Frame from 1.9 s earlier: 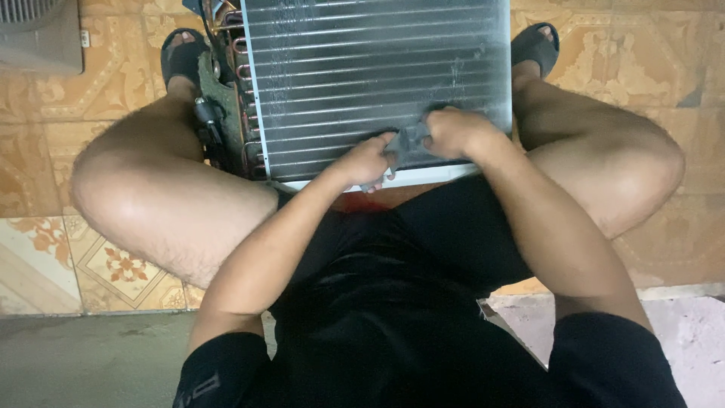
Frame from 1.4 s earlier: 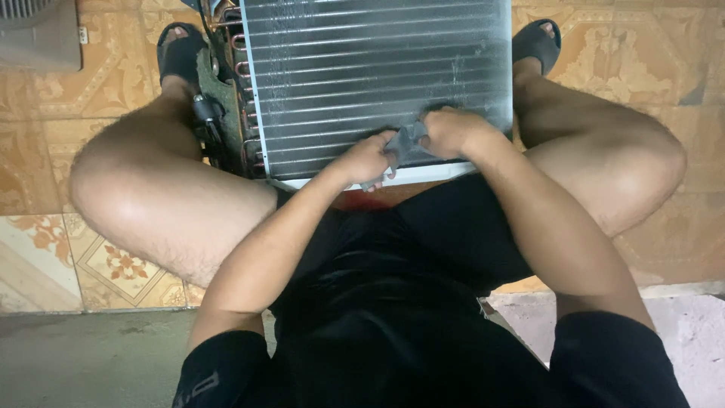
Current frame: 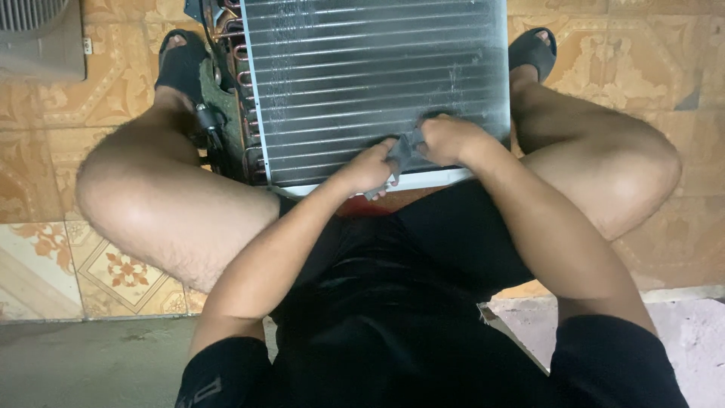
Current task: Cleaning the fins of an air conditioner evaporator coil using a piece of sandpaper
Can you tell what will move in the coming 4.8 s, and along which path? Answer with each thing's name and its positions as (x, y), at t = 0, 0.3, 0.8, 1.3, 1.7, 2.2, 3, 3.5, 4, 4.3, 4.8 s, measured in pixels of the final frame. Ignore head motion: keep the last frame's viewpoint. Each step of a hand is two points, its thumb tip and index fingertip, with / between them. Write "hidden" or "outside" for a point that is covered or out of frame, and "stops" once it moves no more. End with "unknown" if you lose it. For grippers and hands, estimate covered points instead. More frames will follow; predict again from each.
right hand: (423, 148)/(432, 150) (421, 149)/(428, 154) (435, 153)/(440, 156) (443, 155)/(449, 162) (440, 155)/(446, 162) (443, 157)/(445, 164) (441, 154)/(443, 158) (443, 150)/(449, 155) (433, 152)/(443, 159) (435, 150)/(443, 158) (440, 151)/(443, 158)

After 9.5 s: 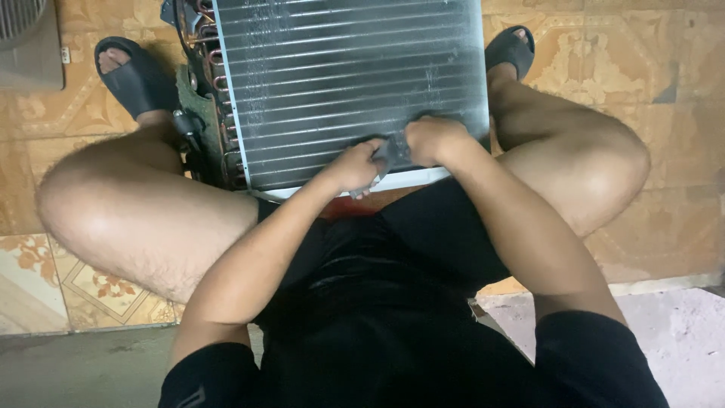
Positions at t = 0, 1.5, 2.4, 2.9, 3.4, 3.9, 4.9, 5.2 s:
right hand: (424, 152)/(423, 155) (410, 147)/(419, 145) (418, 142)/(427, 140) (416, 143)/(431, 143) (415, 148)/(426, 151) (410, 147)/(422, 152) stops

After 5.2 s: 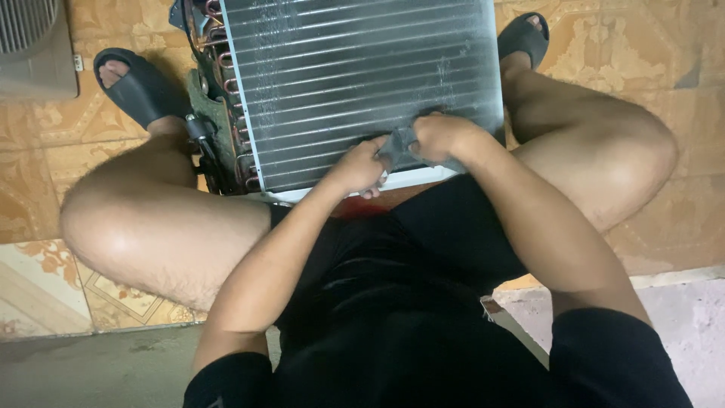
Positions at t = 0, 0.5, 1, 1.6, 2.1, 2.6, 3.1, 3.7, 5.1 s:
gray piece of sandpaper: (401, 147) (401, 147) (400, 148) (400, 145) (400, 144) (400, 141) (400, 141) (396, 124) (390, 135)
left hand: (385, 160)/(387, 141) (383, 161)/(387, 142) (379, 163)/(386, 142) (377, 160)/(382, 139) (379, 159)/(387, 137) (383, 153)/(382, 134) (383, 156)/(384, 138) (377, 145)/(378, 125) (367, 156)/(369, 133)
right hand: (416, 147)/(427, 151) (416, 144)/(427, 148) (414, 146)/(426, 153) (411, 133)/(424, 137) (413, 140)/(423, 141) (412, 136)/(419, 134) (413, 134)/(418, 130) (413, 124)/(416, 114) (402, 137)/(409, 126)

